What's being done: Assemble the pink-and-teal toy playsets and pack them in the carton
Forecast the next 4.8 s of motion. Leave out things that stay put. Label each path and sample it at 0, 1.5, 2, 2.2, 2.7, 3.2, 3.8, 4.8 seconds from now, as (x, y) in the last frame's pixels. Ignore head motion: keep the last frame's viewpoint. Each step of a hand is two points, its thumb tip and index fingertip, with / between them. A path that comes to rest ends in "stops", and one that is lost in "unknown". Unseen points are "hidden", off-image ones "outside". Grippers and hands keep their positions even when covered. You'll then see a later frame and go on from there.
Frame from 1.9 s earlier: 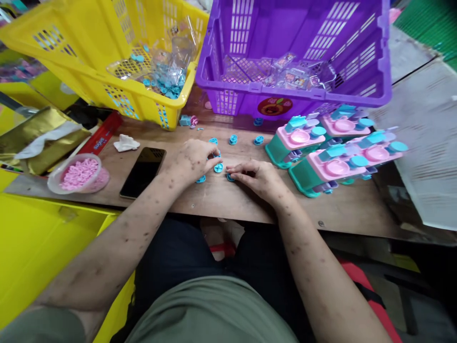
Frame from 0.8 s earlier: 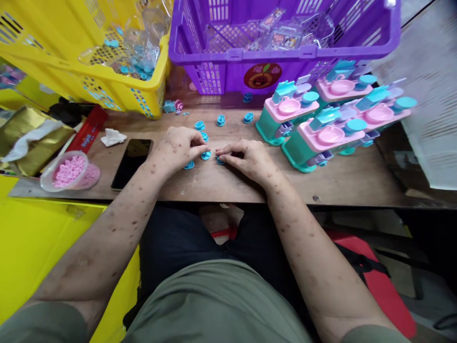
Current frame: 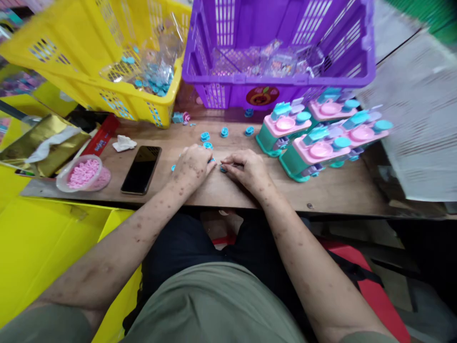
bunch of small blue plastic pieces: (211, 155) (233, 141) (236, 141) (292, 134) hidden hidden hidden hidden
pink-and-teal toy playset: (283, 129) (283, 129) (283, 129) (283, 129) (283, 132) (284, 136) (224, 160) (227, 161)
pink-and-teal toy playset: (315, 154) (315, 154) (315, 154) (315, 154) (315, 154) (315, 154) (261, 164) (262, 175)
left hand: (213, 164)/(209, 164) (236, 137)/(242, 131) (248, 123)/(258, 125) (309, 122)/(315, 113) unknown
right hand: (222, 168)/(220, 166) (239, 126)/(229, 134) (251, 126)/(239, 126) (306, 115)/(269, 119) unknown

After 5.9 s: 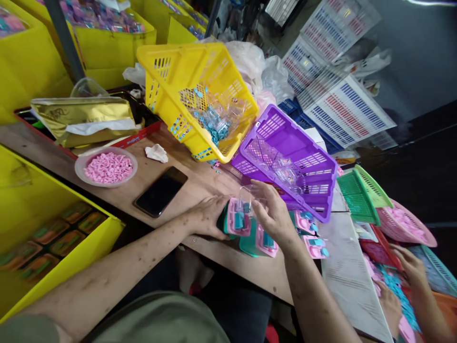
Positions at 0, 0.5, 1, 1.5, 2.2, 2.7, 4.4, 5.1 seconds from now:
pink-and-teal toy playset: (236, 218) (237, 217) (236, 220) (237, 220) (236, 220) (234, 219) (208, 197) (208, 197)
clear plastic lid: (246, 200) (238, 208) (239, 214) (240, 216) (241, 216) (241, 217) (214, 189) (214, 189)
left hand: (228, 240)/(239, 199) (230, 239)/(238, 202) (228, 237)/(236, 203) (229, 236)/(234, 206) (229, 240)/(235, 204) (228, 241)/(235, 204) (255, 263)/(265, 209) (256, 261)/(262, 217)
right hand: (249, 199)/(247, 181) (234, 211)/(240, 181) (241, 212)/(235, 194) (240, 214)/(233, 197) (240, 213)/(233, 197) (238, 212)/(233, 196) (297, 171)/(302, 165) unknown

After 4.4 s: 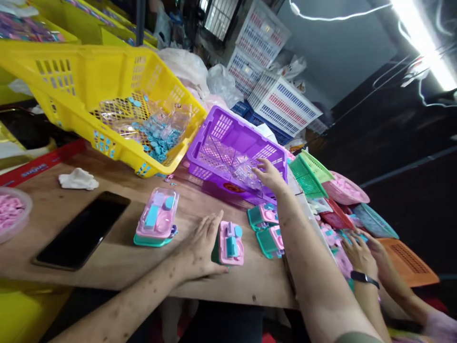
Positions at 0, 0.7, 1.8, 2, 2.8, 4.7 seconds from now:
pink-and-teal toy playset: (228, 244) (229, 244) (230, 244) (229, 244) (192, 232) (173, 230)
pink-and-teal toy playset: (271, 241) (271, 241) (271, 241) (271, 241) (271, 241) (234, 261)
clear plastic lid: (254, 171) hidden (227, 247) (224, 248) (193, 227) (177, 222)
left hand: (227, 277)/(226, 213) (227, 275)/(226, 222) (227, 268)/(225, 227) (228, 270)/(226, 229) (209, 266)/(218, 238) (236, 297)/(237, 235)

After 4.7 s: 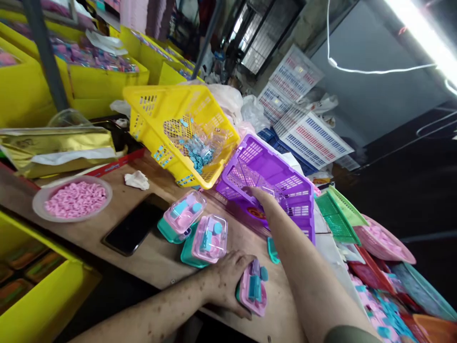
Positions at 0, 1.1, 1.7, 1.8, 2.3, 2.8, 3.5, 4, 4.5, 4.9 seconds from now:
pink-and-teal toy playset: (251, 289) (252, 283) (253, 278) (254, 279) (255, 280) (255, 278) (255, 279) (255, 281) (255, 282) (255, 285)
clear plastic lid: (250, 191) (268, 273) (255, 276) (254, 276) (254, 276) (254, 277) (253, 277) (250, 276) (253, 277) (254, 281)
left hand: (253, 329)/(258, 261) (248, 316)/(254, 248) (249, 307)/(252, 260) (250, 309)/(251, 262) (250, 309)/(251, 261) (250, 310)/(251, 260) (250, 310)/(250, 259) (250, 309)/(251, 263) (248, 308)/(251, 263) (250, 315)/(250, 263)
right hand: (237, 183)/(242, 183) (271, 269)/(268, 244) (255, 271)/(250, 249) (255, 272)/(248, 250) (256, 273)/(248, 251) (259, 274)/(251, 250) (253, 272)/(248, 251) (252, 273)/(245, 253) (252, 271)/(248, 252) (258, 273)/(251, 254)

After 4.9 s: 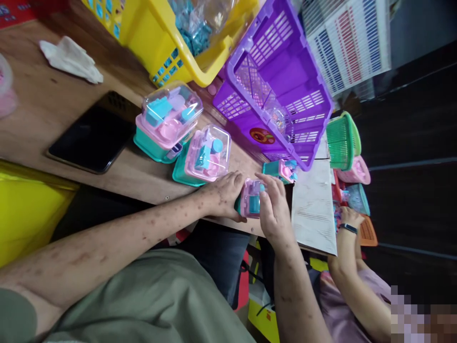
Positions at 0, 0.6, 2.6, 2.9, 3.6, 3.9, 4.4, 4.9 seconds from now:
pink-and-teal toy playset: (250, 199) (234, 177) (239, 171) stops
pink-and-teal toy playset: (281, 171) (281, 171) (252, 205) (252, 199) (251, 203) (250, 202) (250, 204) (258, 209)
clear plastic lid: (256, 197) (242, 172) (246, 165) stops
clear plastic lid: hidden hidden hidden hidden hidden (275, 109) (318, 184) (320, 215)
left hand: (242, 219)/(248, 182) (246, 242)/(253, 239) (241, 221)/(252, 192) (244, 216)/(249, 189) (248, 222)/(259, 193) (246, 222)/(260, 194) (260, 229)/(262, 188) (262, 233)/(268, 199)
right hand: (261, 190)/(254, 174) (257, 165)/(256, 149) (269, 113)/(275, 114) (258, 103)/(262, 102) (255, 114)/(259, 110) (274, 96)/(278, 90) (327, 184)/(324, 161) (313, 212)/(317, 191)

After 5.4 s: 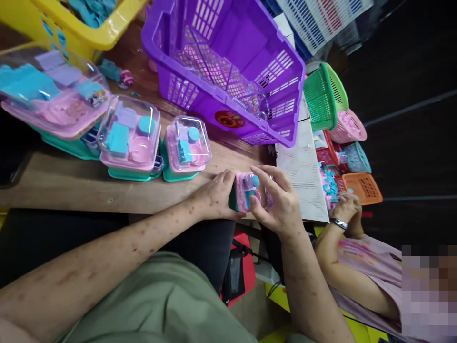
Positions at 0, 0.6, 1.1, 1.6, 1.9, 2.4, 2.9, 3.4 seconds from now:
right hand: (249, 195)/(250, 168) (247, 195)/(246, 169) (249, 194)/(245, 171) (248, 166)/(249, 172) (224, 165)/(221, 166) (221, 165)/(218, 160) (227, 169)/(218, 168) (226, 164)/(223, 168)

